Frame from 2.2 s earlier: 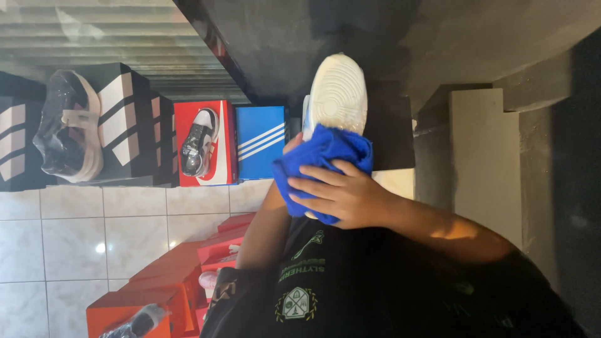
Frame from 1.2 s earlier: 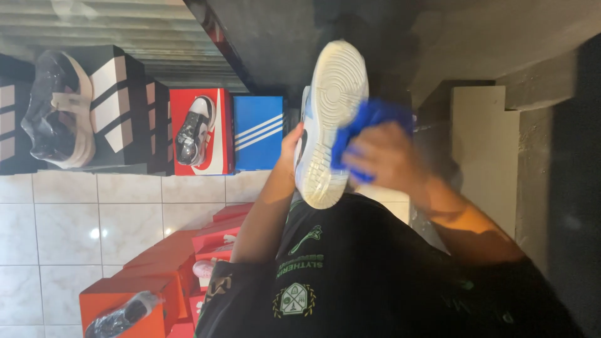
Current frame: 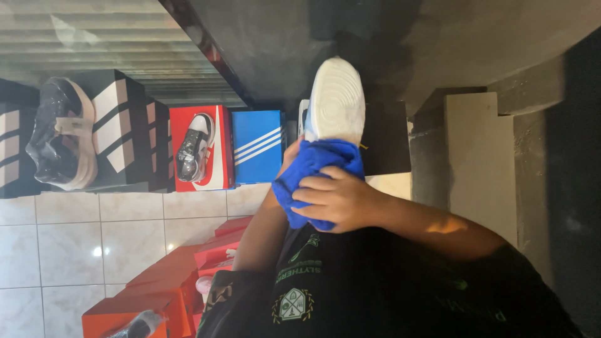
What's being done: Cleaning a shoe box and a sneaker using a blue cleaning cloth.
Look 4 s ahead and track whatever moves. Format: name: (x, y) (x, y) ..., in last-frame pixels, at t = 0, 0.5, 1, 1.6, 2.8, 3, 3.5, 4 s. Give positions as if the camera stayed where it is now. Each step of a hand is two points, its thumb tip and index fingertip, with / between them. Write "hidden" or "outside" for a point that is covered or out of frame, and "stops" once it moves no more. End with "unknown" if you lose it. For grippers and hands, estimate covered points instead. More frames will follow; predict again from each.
light blue and white sneaker: (333, 130) (328, 139) (328, 150) (319, 108) (323, 139) (319, 142) (313, 112) (322, 112)
blue cleaning cloth: (317, 174) (337, 131) (346, 108) (339, 125) (336, 100) (342, 112) (355, 175) (354, 152)
left hand: (306, 149)/(320, 158) (309, 147)/(315, 134) (325, 154)/(319, 121) (318, 132)/(299, 100) (315, 147)/(306, 119) (315, 151)/(305, 122) (305, 129)/(290, 100) (310, 134)/(301, 105)
right hand: (309, 219)/(293, 202) (314, 176)/(297, 156) (339, 143)/(326, 126) (337, 144)/(326, 123) (333, 113)/(329, 80) (332, 125)/(336, 84) (348, 163)/(350, 136) (347, 157)/(356, 118)

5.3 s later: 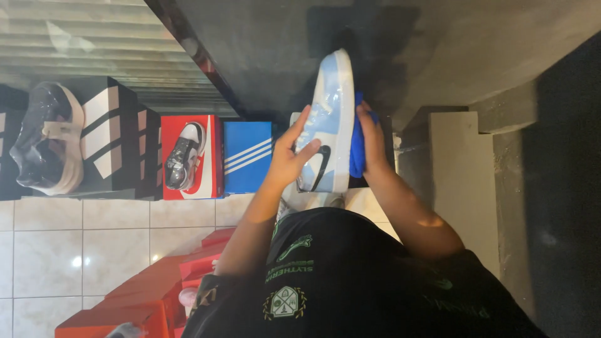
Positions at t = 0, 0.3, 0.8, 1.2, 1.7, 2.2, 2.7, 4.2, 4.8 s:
light blue and white sneaker: (327, 124) (313, 113) (344, 146) (338, 129) (359, 142) (345, 149) (345, 150) (330, 137) (308, 135)
blue cleaning cloth: (359, 139) (339, 169) (377, 104) (365, 142) (385, 177) (382, 135) (368, 98) (369, 148) (333, 153)
left hand: (319, 141)/(306, 109) (311, 133)/(292, 102) (333, 166)/(324, 132) (337, 156)/(319, 116) (323, 132)/(325, 115) (324, 143)/(328, 128) (322, 143)/(331, 129) (306, 136)/(314, 130) (287, 144)/(290, 131)
right hand: (353, 110)/(353, 99) (331, 166)/(346, 135) (385, 114)/(376, 65) (350, 151)/(372, 110) (372, 132)/(342, 120) (388, 128)/(395, 99) (351, 123)/(342, 96) (374, 141)/(371, 106) (325, 160)/(331, 123)

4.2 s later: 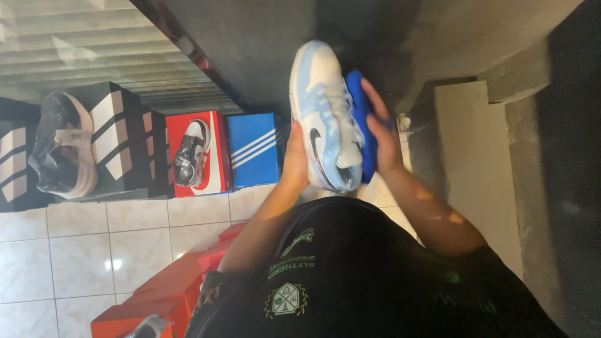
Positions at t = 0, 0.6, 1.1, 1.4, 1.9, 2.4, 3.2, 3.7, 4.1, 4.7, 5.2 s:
light blue and white sneaker: (325, 117) (304, 118) (298, 103) (324, 120) (322, 127) (358, 118) (320, 140) (335, 134) (349, 135) (354, 147) (350, 125)
blue cleaning cloth: (362, 124) (328, 132) (334, 145) (358, 118) (346, 117) (380, 144) (342, 146) (368, 165) (391, 181) (413, 163) (384, 137)
left hand: (299, 118)/(309, 113) (283, 130)/(287, 116) (273, 112)/(280, 103) (300, 118)/(310, 117) (300, 123)/(314, 118) (341, 104)/(336, 88) (315, 143)/(309, 126) (342, 125)/(324, 110) (356, 111)/(325, 111) (314, 134)/(310, 128) (318, 143)/(304, 140)
right hand: (366, 116)/(362, 81) (321, 141)/(322, 101) (317, 166)/(326, 122) (347, 112)/(352, 71) (332, 122)/(328, 91) (379, 105)/(373, 105) (337, 144)/(334, 119) (355, 151)/(352, 132) (377, 163)/(363, 144) (397, 133)/(386, 140) (390, 95)/(387, 100)

